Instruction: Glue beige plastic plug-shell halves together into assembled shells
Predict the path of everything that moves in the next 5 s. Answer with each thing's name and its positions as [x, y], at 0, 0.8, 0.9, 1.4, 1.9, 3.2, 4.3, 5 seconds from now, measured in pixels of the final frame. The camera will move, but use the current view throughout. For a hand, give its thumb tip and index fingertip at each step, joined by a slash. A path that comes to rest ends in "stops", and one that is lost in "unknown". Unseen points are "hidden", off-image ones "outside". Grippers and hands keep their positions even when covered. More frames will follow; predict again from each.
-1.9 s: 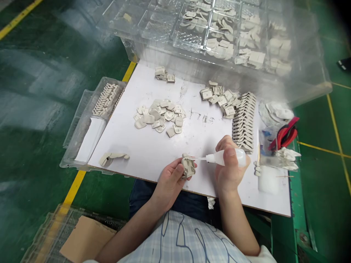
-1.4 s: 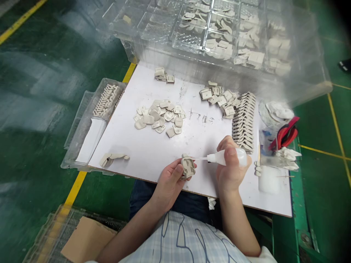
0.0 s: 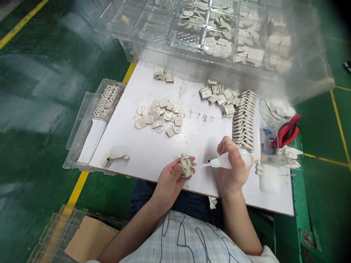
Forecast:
white glue squeeze bottle: [230, 160] [222, 134] [215, 128] [202, 125] stops
beige plug-shell body: [187, 166] [187, 168] [186, 170] [182, 172] [152, 186] [186, 175] [185, 171] [185, 171]
flat beige shell cover: [169, 132] [169, 132] [169, 132] [169, 132] [169, 128] [197, 170] [198, 167] [198, 166]
thin metal rod: [285, 175] [285, 175] hidden hidden hidden hidden [229, 163] [225, 166]
left hand: [183, 160]/[194, 160] [179, 165]/[192, 162] [179, 166]/[193, 163] [174, 173]/[190, 167] [138, 186]/[162, 171] [177, 166]/[190, 166] [178, 164]/[192, 162] [177, 163]/[191, 161]
right hand: [230, 148]/[230, 167] [228, 128]/[216, 134] [215, 125]/[209, 127] [198, 131]/[213, 118] [172, 131]/[165, 133] [204, 174]/[199, 176] [275, 152]/[258, 163] [251, 153]/[238, 165]

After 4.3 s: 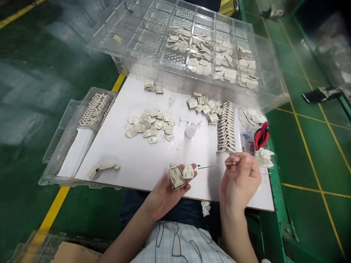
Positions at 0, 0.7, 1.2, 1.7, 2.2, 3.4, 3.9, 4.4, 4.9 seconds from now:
beige plug-shell body: [177, 177] [176, 176] [176, 175] [178, 176] [174, 196] [179, 178] [179, 178] [181, 175] [187, 177]
flat beige shell cover: [188, 172] [189, 171] [188, 170] [188, 171] [188, 184] [194, 179] [185, 179] stops
thin metal rod: [215, 166] [212, 169] [290, 170] [263, 174] stops
left hand: [169, 170]/[183, 167] [169, 169]/[182, 166] [168, 168]/[181, 165] [170, 171]/[183, 167] [167, 195]/[186, 186] [179, 181]/[180, 168] [184, 183]/[180, 171] [184, 179]/[182, 174] [184, 178]/[187, 180]
right hand: [249, 154]/[239, 164] [231, 156]/[222, 167] [341, 179]/[315, 187] [290, 166]/[296, 170] [197, 179]/[189, 183] [191, 187]/[191, 173] [183, 186]/[182, 172] [183, 184]/[185, 170] [188, 179]/[188, 180]

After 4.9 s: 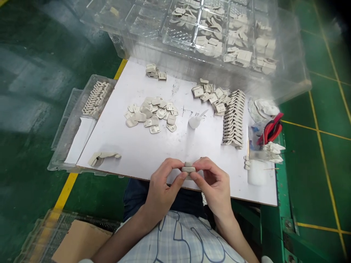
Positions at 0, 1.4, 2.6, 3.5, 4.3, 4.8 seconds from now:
beige plug-shell body: [188, 169] [188, 170] [188, 175] [189, 181] [189, 176] [193, 175]
flat beige shell cover: [188, 169] [188, 170] [188, 174] [189, 180] [189, 174] [193, 174]
left hand: [185, 170]/[188, 172] [186, 170]/[185, 177] [184, 175]/[185, 181] [186, 182]/[186, 191] [188, 179]/[188, 181] [191, 179]/[190, 181]
right hand: [190, 171]/[190, 172] [190, 173]/[191, 174] [191, 176]/[192, 181] [192, 183]/[193, 184] [193, 175]/[193, 176] [196, 177]/[196, 177]

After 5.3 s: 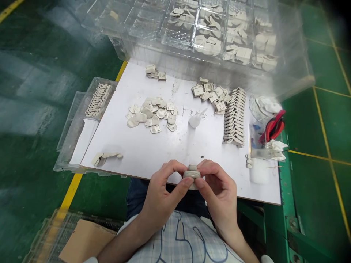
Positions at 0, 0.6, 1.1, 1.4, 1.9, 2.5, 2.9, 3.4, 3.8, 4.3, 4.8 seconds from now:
beige plug-shell body: [191, 175] [189, 180] [189, 176] [184, 170] [185, 166] stops
flat beige shell cover: [191, 174] [189, 176] [189, 175] [185, 168] stops
crumpled white tissue: [277, 146] [277, 146] [277, 146] [277, 146] [278, 148] [229, 170] [190, 163] [209, 165] [191, 163] [191, 163] [212, 168]
left hand: [191, 175]/[190, 180] [188, 171]/[190, 180] [189, 176]/[189, 182] [186, 166]/[186, 174] [189, 162]/[184, 172] [190, 165]/[185, 174] [190, 166]/[187, 174] [189, 166]/[185, 174] [190, 167]/[187, 174] [189, 167]/[186, 174] [188, 165]/[184, 173]
right hand: [195, 178]/[196, 179] [202, 177]/[194, 178] [193, 177]/[193, 178] [224, 171]/[220, 166] [284, 146]/[286, 147] [232, 164]/[233, 163] [197, 168]/[184, 165] [211, 169]/[199, 166] [198, 169]/[183, 164] [201, 168]/[188, 165] [213, 162]/[208, 161]

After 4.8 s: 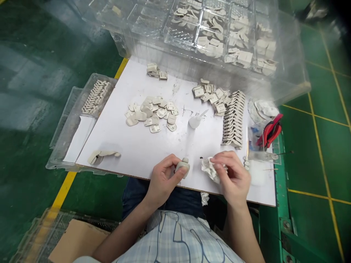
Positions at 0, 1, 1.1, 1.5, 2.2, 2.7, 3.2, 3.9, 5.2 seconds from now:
white glue squeeze bottle: [194, 122] [194, 122] [194, 122] [194, 122] [194, 122] [194, 122] [194, 122] [194, 122] [217, 146]
beige plug-shell body: [183, 167] [185, 172] [185, 174] [189, 174] [168, 159] [169, 159] [170, 158] [181, 179] [168, 160]
flat beige shell cover: [183, 167] [185, 170] [185, 171] [189, 172] [169, 158] [170, 157] [171, 158] [181, 177] [167, 155]
crumpled white tissue: [211, 169] [280, 150] [270, 149] [274, 149] stops
small slotted beige shell piece: hidden hidden hidden hidden hidden [220, 113] [215, 121] [186, 159] [182, 154]
left hand: [187, 165]/[183, 174] [184, 172]/[183, 170] [184, 173]/[183, 170] [189, 174]/[188, 173] [166, 161]/[174, 154] [167, 160]/[175, 153] [169, 160]/[175, 153] [180, 188]/[189, 172] [159, 152]/[176, 152]
right hand: [212, 163]/[207, 162] [267, 151]/[264, 153] [276, 149]/[270, 150] [246, 182]/[239, 169] [223, 118]/[222, 115] [222, 114]/[225, 112] [217, 125]/[209, 114] [188, 169]/[191, 152] [216, 133]/[216, 151]

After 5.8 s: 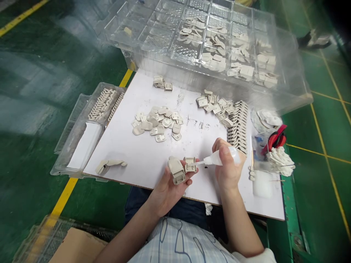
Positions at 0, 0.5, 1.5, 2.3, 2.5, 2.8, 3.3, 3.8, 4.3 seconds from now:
white glue squeeze bottle: [222, 157] [227, 157] [202, 144] stops
beige plug-shell body: [176, 170] [176, 171] [179, 177] [193, 175] [193, 175] [193, 174] [192, 174] [191, 173] [206, 207]
flat beige shell cover: [175, 166] [175, 166] [177, 172] [191, 168] [192, 168] [191, 167] [190, 168] [190, 167] [206, 203]
thin metal rod: [275, 180] [275, 180] hidden hidden [302, 187] [216, 177] [219, 174] [330, 180] hidden
small slotted beige shell piece: [190, 165] [190, 165] [193, 169] [204, 172] [205, 171] [205, 170] [203, 169] [204, 169] [221, 191]
left hand: [168, 163]/[184, 162] [168, 164]/[184, 163] [171, 169]/[184, 166] [184, 164]/[198, 167] [184, 165]/[199, 166] [184, 164]/[199, 166] [183, 164]/[198, 165] [186, 163]/[198, 164] [201, 212]/[216, 205]
right hand: [221, 145]/[220, 164] [227, 145]/[227, 164] [197, 146]/[197, 140] unknown

